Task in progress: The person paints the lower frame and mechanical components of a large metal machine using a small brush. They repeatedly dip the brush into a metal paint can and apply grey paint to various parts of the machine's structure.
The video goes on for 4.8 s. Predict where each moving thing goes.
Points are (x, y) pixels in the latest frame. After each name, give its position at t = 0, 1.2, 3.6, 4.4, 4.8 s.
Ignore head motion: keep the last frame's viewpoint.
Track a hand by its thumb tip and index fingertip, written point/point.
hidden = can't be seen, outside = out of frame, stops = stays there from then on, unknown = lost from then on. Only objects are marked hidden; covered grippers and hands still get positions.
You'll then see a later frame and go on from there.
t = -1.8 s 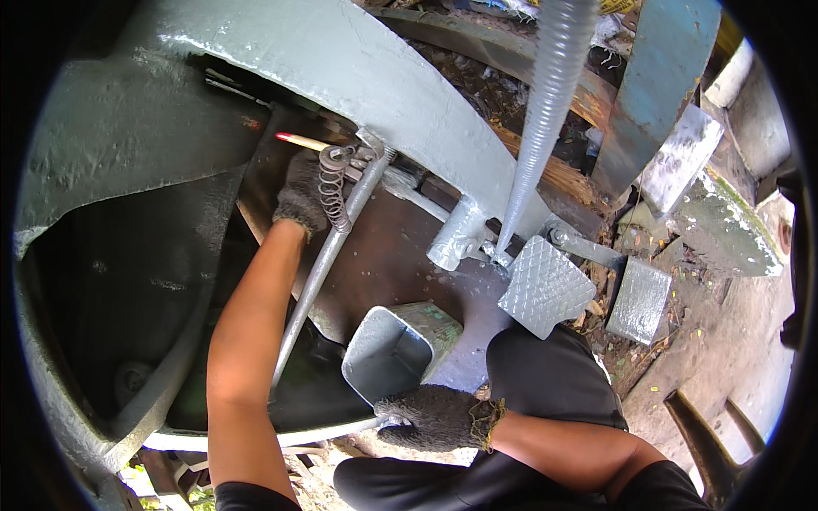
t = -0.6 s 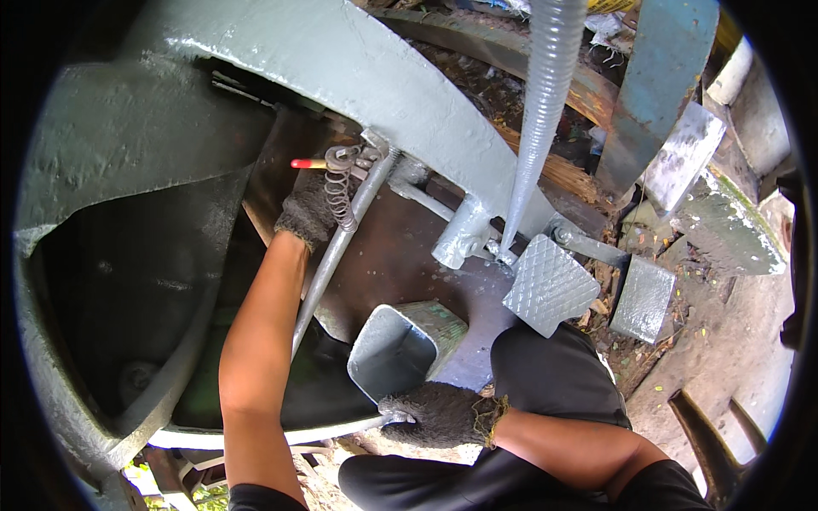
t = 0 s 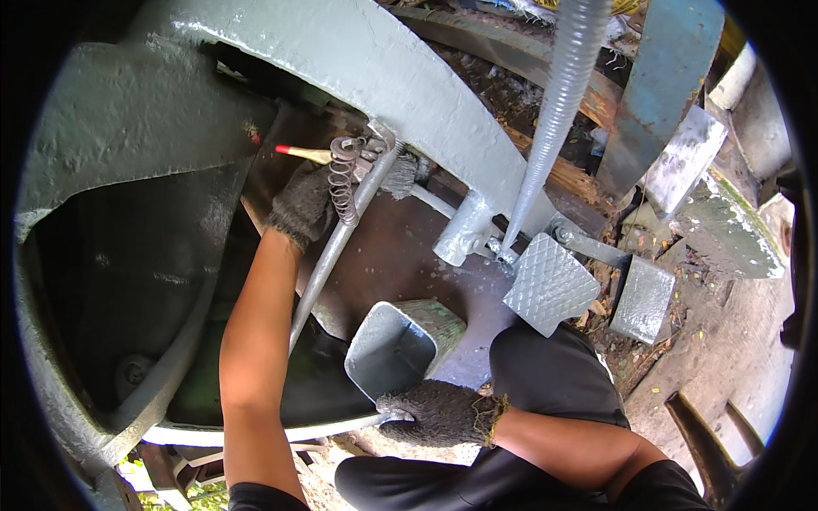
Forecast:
paintbrush with red-tipped wooden handle: (343, 161) (354, 366) (363, 179) (339, 198) (355, 196)
left hand: (346, 170)/(348, 161) (372, 371)/(359, 349) (313, 166)/(331, 166) (317, 209)/(318, 203) (336, 222)/(337, 207)
right hand: (385, 431)/(385, 414) (419, 463)/(405, 442) (414, 460)/(403, 434) stops

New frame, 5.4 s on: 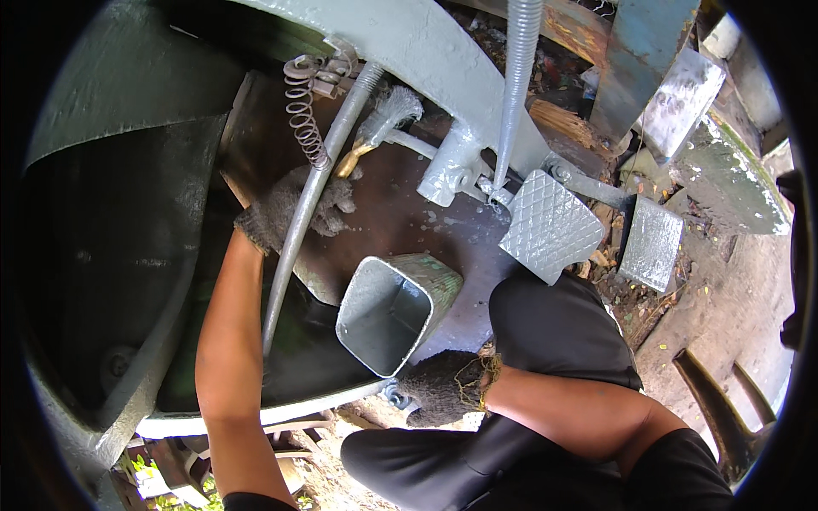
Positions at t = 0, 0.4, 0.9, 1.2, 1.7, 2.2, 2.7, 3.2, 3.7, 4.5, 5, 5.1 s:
paintbrush with red-tipped wooden handle: (353, 157) (347, 148) (337, 138) (348, 153) (355, 137) (352, 131) (315, 148) (232, 320) (357, 251) (383, 168) (372, 167) (378, 145)
left hand: (335, 178)/(350, 181) (326, 180)/(333, 170) (310, 168)/(315, 160) (300, 171)/(297, 156) (314, 159)/(303, 141) (302, 163)/(308, 158) (290, 182)/(295, 166) (256, 353)/(236, 324) (353, 302)/(350, 280) (389, 205)/(372, 191) (375, 207)/(356, 188) (383, 191)/(361, 173)
right hand: (414, 420)/(405, 390) (413, 410)/(412, 396) (412, 416)/(407, 391) (413, 417)/(409, 394) (410, 413)/(403, 388) (409, 414)/(403, 391) (406, 410)/(408, 393) (413, 421)/(412, 396) (413, 414)/(415, 400) (391, 405)/(380, 405) stops

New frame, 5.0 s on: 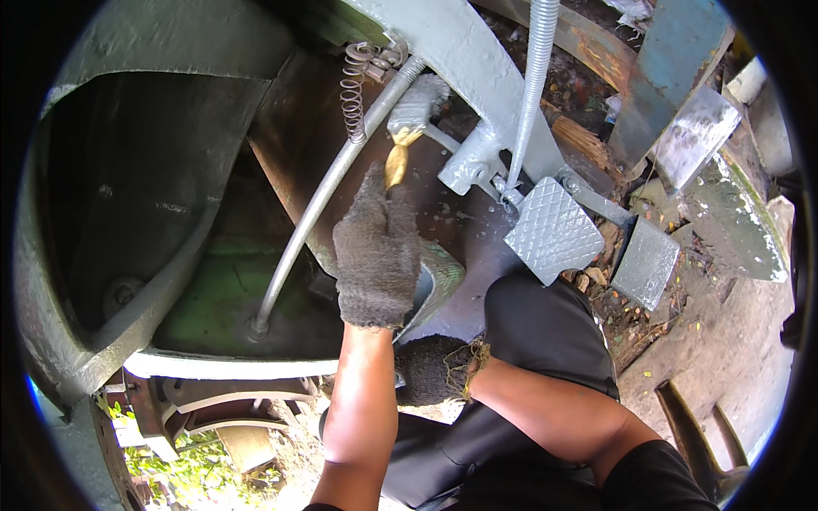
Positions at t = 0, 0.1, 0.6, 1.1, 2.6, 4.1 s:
paintbrush with red-tipped wooden handle: (400, 151) (409, 132) (409, 126) (413, 120) (407, 117) (412, 175)
left hand: (397, 186)/(381, 168) (407, 173)/(389, 155) (411, 164)/(387, 145) (420, 164)/(392, 125) (409, 165)/(393, 135) (399, 229)/(386, 179)
right hand: (380, 387)/(374, 377) (379, 383)/(369, 375) (387, 381)/(376, 373) (384, 382)/(379, 379) (402, 390)/(404, 382) (400, 389)/(399, 376)

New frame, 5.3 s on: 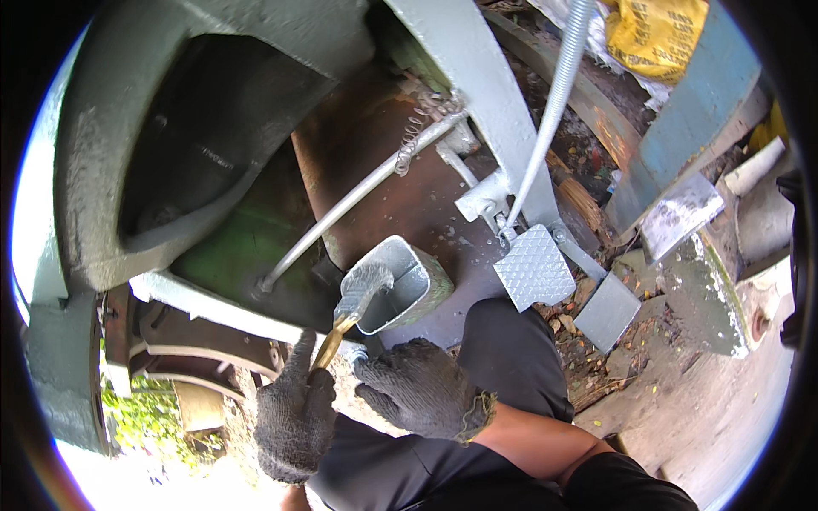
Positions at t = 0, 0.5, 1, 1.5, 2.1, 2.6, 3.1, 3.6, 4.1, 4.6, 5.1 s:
paintbrush with red-tipped wooden handle: (336, 335) (355, 341) (436, 289) (429, 198) (481, 164) (426, 182) (343, 257) (383, 225) (443, 194) (315, 314) (379, 232)
left hand: (321, 375)/(310, 337) (370, 403)/(353, 339) (394, 436)/(385, 397) (381, 397)/(383, 380) (383, 396)/(387, 378) (392, 401)/(394, 382) (391, 405)/(394, 383) stops
right hand: (365, 394)/(360, 364) (363, 359)/(360, 325) (428, 298)/(423, 276) (421, 199)/(423, 176) (460, 172)/(460, 153) (415, 191)/(417, 169) (341, 258)/(342, 241) (373, 233)/(378, 212) (430, 194)/(432, 178) (313, 319)/(308, 303) (366, 241)/(374, 219)

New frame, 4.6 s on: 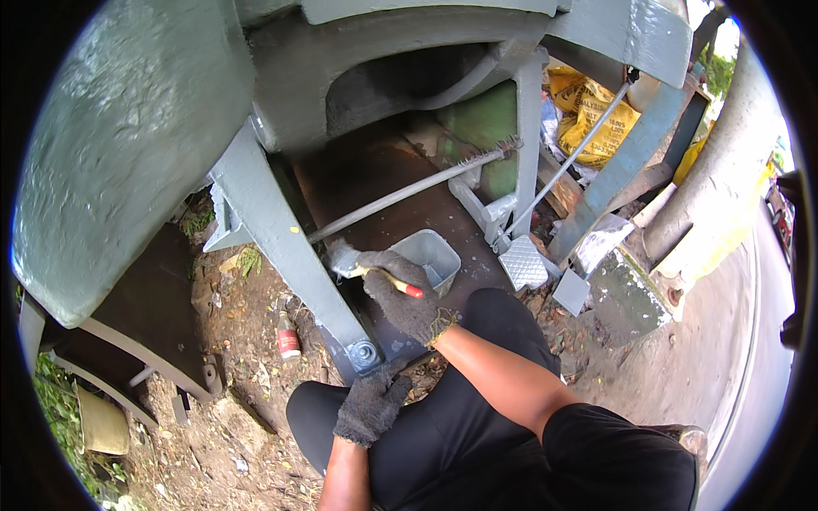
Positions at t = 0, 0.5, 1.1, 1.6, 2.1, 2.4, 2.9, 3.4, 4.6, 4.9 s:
paintbrush with red-tipped wooden handle: (372, 271) (444, 210) (440, 212) (354, 247) (459, 200) (342, 264) (487, 189) (425, 252) (524, 211) (497, 182)
left hand: (410, 381)/(409, 362) (411, 385)/(405, 365) (414, 380)/(411, 363) (413, 381)/(410, 361) (411, 383)/(406, 365) (411, 379)/(409, 360) (409, 382)/(406, 365) (411, 383)/(404, 366) (422, 398)/(414, 377) (428, 394)/(421, 373)
right hand: (370, 275)/(366, 260) (435, 214)/(438, 203) (425, 214)/(424, 203) (348, 255)/(346, 239) (443, 202)/(448, 186) (336, 271)/(336, 255) (485, 188)/(487, 181) (425, 257)/(417, 248) (534, 204)/(520, 200) (502, 181)/(502, 176)

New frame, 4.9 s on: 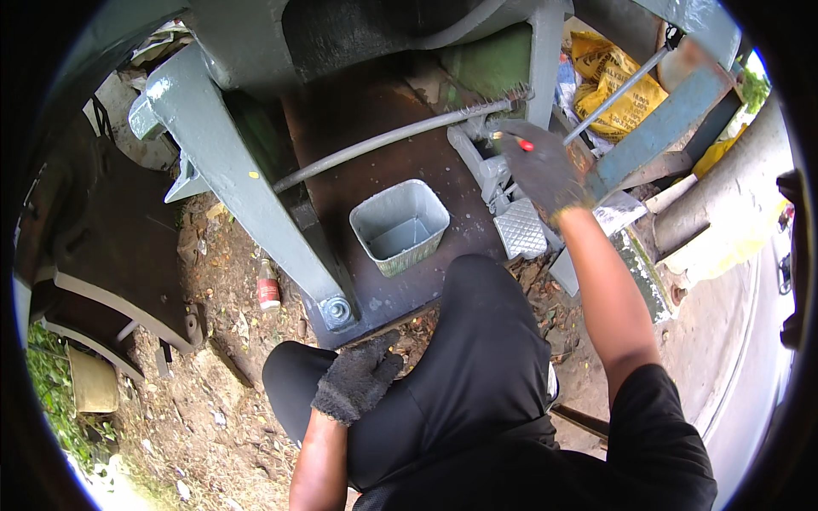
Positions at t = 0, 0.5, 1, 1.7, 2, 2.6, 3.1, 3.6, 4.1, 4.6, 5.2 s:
paintbrush with red-tipped wooden handle: (500, 135) (481, 124) (488, 122) (490, 137) (500, 128) (489, 132) (487, 126) (487, 128) (502, 134) (486, 119) (531, 143)
right hand: (506, 135)/(507, 129) (478, 122)/(485, 129) (484, 121)/(493, 127) (494, 146)/(498, 146) (490, 145)/(500, 137) (480, 145)/(497, 141) (481, 133)/(493, 130) (476, 132)/(493, 133) (493, 146)/(506, 133) (468, 132)/(487, 123) (571, 159)/(554, 143)

